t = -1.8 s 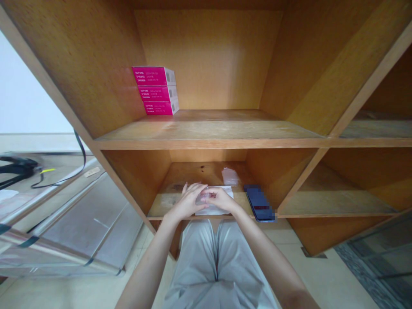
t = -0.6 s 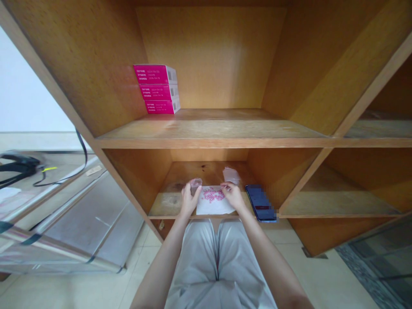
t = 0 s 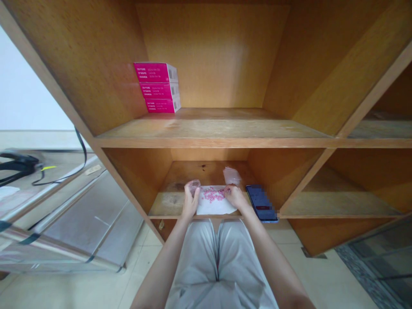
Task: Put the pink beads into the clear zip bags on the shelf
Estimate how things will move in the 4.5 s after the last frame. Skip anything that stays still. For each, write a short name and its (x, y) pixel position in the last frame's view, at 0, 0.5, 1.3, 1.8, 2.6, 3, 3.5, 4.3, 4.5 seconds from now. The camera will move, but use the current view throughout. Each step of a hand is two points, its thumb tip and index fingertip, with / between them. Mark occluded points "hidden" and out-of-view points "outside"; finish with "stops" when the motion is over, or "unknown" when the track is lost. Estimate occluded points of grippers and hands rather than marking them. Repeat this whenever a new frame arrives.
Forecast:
left hand: (198, 190)/(194, 182) (200, 192)/(195, 184) (203, 194)/(200, 187) stops
right hand: (226, 192)/(223, 193) (225, 194)/(222, 195) (204, 183)/(204, 185) (201, 187)/(198, 189) (222, 193)/(222, 193) (222, 193)/(221, 193) (206, 184)/(206, 188) (221, 191)/(219, 193) (218, 188)/(216, 188)

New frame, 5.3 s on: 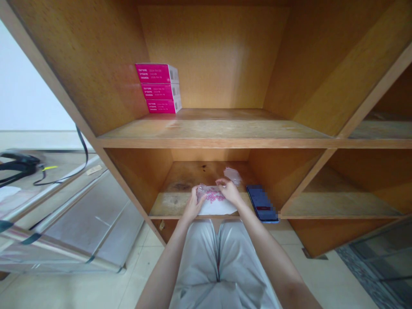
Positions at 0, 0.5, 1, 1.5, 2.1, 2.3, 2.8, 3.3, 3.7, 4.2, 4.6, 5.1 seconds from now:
right hand: (218, 183)/(215, 183) (223, 191)/(221, 192) (217, 184)/(215, 183) (212, 185)/(209, 186) (223, 200)/(221, 200) (223, 200)/(220, 200) (223, 199)/(221, 199) (221, 193)/(219, 194) (210, 184)/(209, 183) (221, 190)/(218, 190) (220, 200)/(219, 200) (218, 185)/(217, 185)

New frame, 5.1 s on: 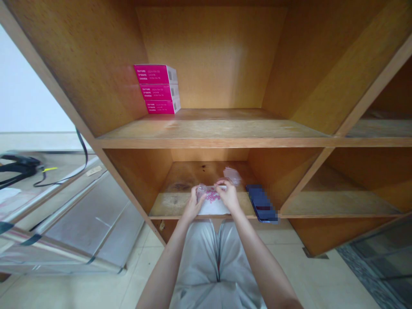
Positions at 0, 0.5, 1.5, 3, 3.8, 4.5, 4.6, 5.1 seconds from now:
left hand: (205, 196)/(201, 187) (205, 196)/(201, 187) (205, 196)/(201, 187) (204, 196)/(201, 187) (207, 198)/(199, 186) (198, 187)/(201, 186) stops
right hand: (217, 185)/(216, 185) (216, 185)/(213, 184) (211, 203)/(212, 202) (203, 189)/(201, 190) (208, 191)/(205, 192) (210, 188)/(206, 188) (210, 188)/(206, 187) (210, 185)/(209, 185)

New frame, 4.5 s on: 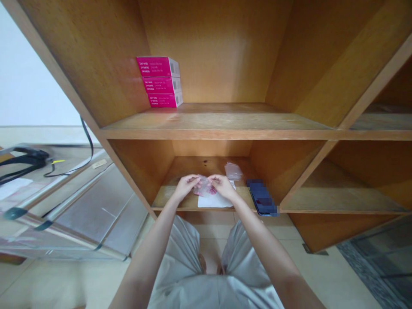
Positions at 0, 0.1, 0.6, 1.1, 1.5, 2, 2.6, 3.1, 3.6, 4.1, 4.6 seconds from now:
clear zip bag: (203, 185) (203, 186) (204, 184) (207, 184) (210, 184) (211, 185) (211, 185) (211, 186) (212, 182) (193, 173) (194, 176)
left hand: (200, 180)/(202, 179) (199, 179)/(202, 179) (200, 177)/(202, 176) (204, 179)/(205, 178) (207, 178)/(210, 179) (211, 180)/(212, 181) (211, 179)/(212, 182) (207, 180)/(210, 180) (206, 186)/(209, 184) (191, 177)/(190, 173) (194, 180)/(192, 176)
right hand: (211, 181)/(207, 181) (211, 181)/(207, 180) (211, 178)/(210, 179) (214, 178)/(212, 181) (213, 178)/(212, 178) (212, 179)/(211, 180) (213, 179)/(211, 179) (214, 178)/(212, 181) (222, 176)/(217, 177) (231, 181)/(228, 180) (231, 182)/(228, 180)

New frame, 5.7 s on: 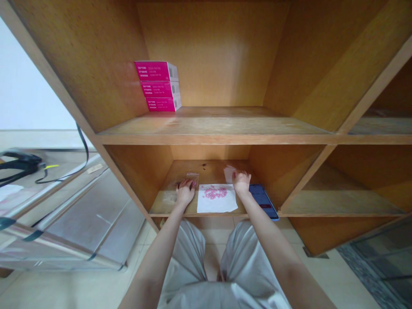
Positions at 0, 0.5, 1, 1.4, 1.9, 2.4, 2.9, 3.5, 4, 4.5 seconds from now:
clear zip bag: (230, 174) (229, 169) (208, 184) (209, 189) (208, 192) (210, 189) (211, 189) (209, 188) (207, 190) (206, 189)
left hand: (194, 184)/(195, 181) (194, 183)/(195, 179) (204, 185)/(201, 182) (203, 188)/(207, 190) (207, 187)/(209, 188) (209, 188)/(210, 190) (208, 189)/(208, 191) (209, 187)/(210, 190) (212, 198)/(212, 181) (212, 196)/(210, 182)
right hand: (235, 173)/(233, 174) (241, 172)/(239, 171) (218, 193)/(216, 195) (216, 188)/(213, 186) (212, 191)/(210, 189) (213, 189)/(210, 191) (215, 188)/(214, 189) (210, 191)/(205, 186) (211, 190)/(209, 185) (215, 186)/(212, 187)

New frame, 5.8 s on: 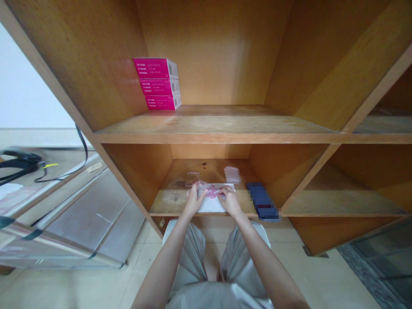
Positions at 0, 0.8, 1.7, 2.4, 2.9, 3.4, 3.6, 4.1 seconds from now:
right hand: (221, 195)/(218, 195) (218, 184)/(217, 183) (222, 194)/(220, 193) (220, 195)/(219, 196) (213, 181)/(210, 185) (220, 194)/(220, 194) (221, 196)/(220, 196) (217, 184)/(216, 185)

